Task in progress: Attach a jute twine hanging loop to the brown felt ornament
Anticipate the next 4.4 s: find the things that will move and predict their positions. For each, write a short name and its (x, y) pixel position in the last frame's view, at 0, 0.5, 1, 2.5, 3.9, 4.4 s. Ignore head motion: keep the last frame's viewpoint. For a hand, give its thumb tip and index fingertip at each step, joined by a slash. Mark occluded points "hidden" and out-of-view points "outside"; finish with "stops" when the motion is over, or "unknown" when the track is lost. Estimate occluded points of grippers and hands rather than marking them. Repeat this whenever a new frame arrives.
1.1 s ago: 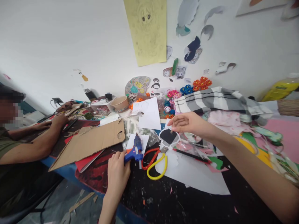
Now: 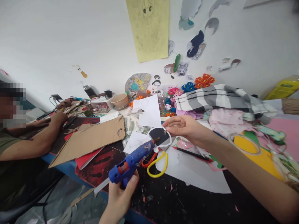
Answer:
blue hot glue gun: (131, 162) (130, 164) (128, 162) (128, 162) (120, 158) (137, 144)
brown felt ornament with twine loop: (159, 136) (152, 140) (151, 141) (150, 142) (151, 141) (162, 133)
left hand: (134, 173)/(135, 173) (135, 175)/(136, 171) (134, 174)/(138, 170) (134, 175)/(138, 172) (125, 171)/(136, 167) (133, 151)/(130, 143)
right hand: (165, 130)/(164, 127) (161, 137)/(160, 132) (161, 139)/(159, 134) (159, 140)/(158, 135) (160, 138)/(159, 132) (168, 124)/(165, 120)

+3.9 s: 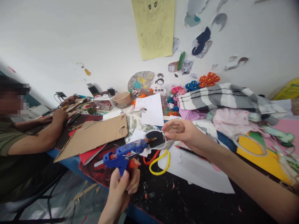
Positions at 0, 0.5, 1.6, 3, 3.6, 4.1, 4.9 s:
blue hot glue gun: (123, 155) (139, 142) (139, 137) stops
brown felt ornament with twine loop: (155, 139) (166, 131) (218, 77) (217, 78) (215, 79) stops
left hand: (128, 167)/(139, 164) (136, 148)/(132, 141) (211, 78)/(206, 76) (203, 81)/(206, 79) (204, 81)/(208, 79) (203, 81)/(206, 79) (201, 81)/(205, 78)
right hand: (164, 136)/(163, 130) (172, 123)/(169, 118) (237, 79)/(232, 81) (229, 84)/(232, 81) (225, 86)/(230, 77) (222, 87)/(228, 80) (222, 86)/(226, 82)

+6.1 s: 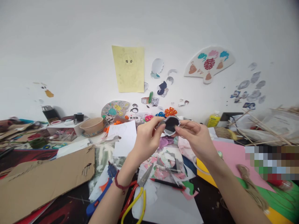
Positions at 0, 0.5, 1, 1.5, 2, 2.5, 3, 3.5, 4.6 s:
brown felt ornament with twine loop: (171, 125) (169, 124) (168, 124) (167, 124) (167, 125) (170, 126) (164, 127) (162, 131) (165, 135)
left hand: (164, 125)/(166, 123) (162, 124)/(164, 122) (161, 124)/(163, 122) (160, 124)/(162, 122) (159, 124)/(162, 122) (162, 126)/(164, 124) (171, 128)/(166, 126) (169, 126)/(166, 134) (165, 128)/(167, 127)
right hand: (174, 128)/(175, 124) (174, 129)/(177, 124) (174, 130)/(176, 124) (172, 132)/(174, 124) (171, 133)/(173, 126) (179, 122)/(174, 128) (169, 136)/(173, 136) (170, 137)/(170, 135) (198, 112)/(191, 119)

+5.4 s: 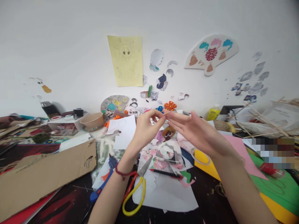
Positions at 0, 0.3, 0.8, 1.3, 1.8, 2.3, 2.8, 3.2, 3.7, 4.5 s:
brown felt ornament with twine loop: (169, 132) (145, 139) (136, 137) (130, 139) (125, 137) (126, 131) (133, 131) (136, 131) (133, 132) (138, 129)
left hand: (165, 117)/(164, 119) (157, 115)/(155, 119) (139, 107)/(136, 114) (131, 104)/(132, 110) (122, 102)/(123, 109) (117, 101)/(119, 106) (146, 116)/(147, 115) (153, 140)/(151, 134) (156, 145)/(151, 141) (158, 134)/(151, 135)
right hand: (189, 111)/(166, 114) (185, 118)/(181, 118) (171, 120)/(172, 122) (164, 118)/(164, 126) (140, 141)/(138, 130) (158, 125)/(162, 130) (159, 128)/(160, 131) (166, 140)/(162, 146) (164, 139)/(160, 137) (154, 130)/(157, 131)

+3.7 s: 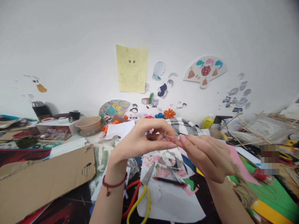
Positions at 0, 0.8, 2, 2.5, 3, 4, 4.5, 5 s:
brown felt ornament with twine loop: (154, 135) (154, 133) (154, 140) (153, 144) (157, 141) (161, 124) (163, 124) (168, 129)
left hand: (179, 148)/(173, 144) (175, 138)/(167, 139) (153, 105)/(151, 115) (154, 102)/(154, 118) (166, 123)/(163, 113) (164, 117)/(154, 127) (165, 115)/(159, 125) (172, 123)/(169, 136)
right hand: (181, 143)/(179, 141) (169, 134)/(172, 136) (166, 125)/(167, 137) (154, 141)/(150, 145) (159, 136)/(156, 142) (165, 138)/(163, 136) (173, 128)/(175, 123) (178, 129)/(179, 130)

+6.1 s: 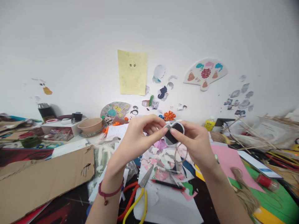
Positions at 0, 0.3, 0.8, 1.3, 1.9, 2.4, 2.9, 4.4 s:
brown felt ornament with twine loop: (174, 134) (167, 125) (165, 134) hidden hidden (206, 196) (189, 151) (189, 115)
scissors with red and yellow handles: (142, 187) (142, 187) (142, 187) hidden hidden (141, 190) (143, 172) (168, 124)
left hand: (170, 130)/(168, 130) (164, 122)/(160, 121) (154, 152)/(145, 167) (170, 185)/(169, 169) (190, 198)/(185, 200) (137, 197)/(143, 200) (142, 181)/(140, 187) (167, 139)/(159, 122)
right hand: (170, 129)/(169, 130) (159, 135)/(164, 119) (165, 132)/(162, 133) (167, 195)/(160, 184) outside (210, 190)/(205, 187) (189, 143)/(186, 146) (181, 114)/(180, 114)

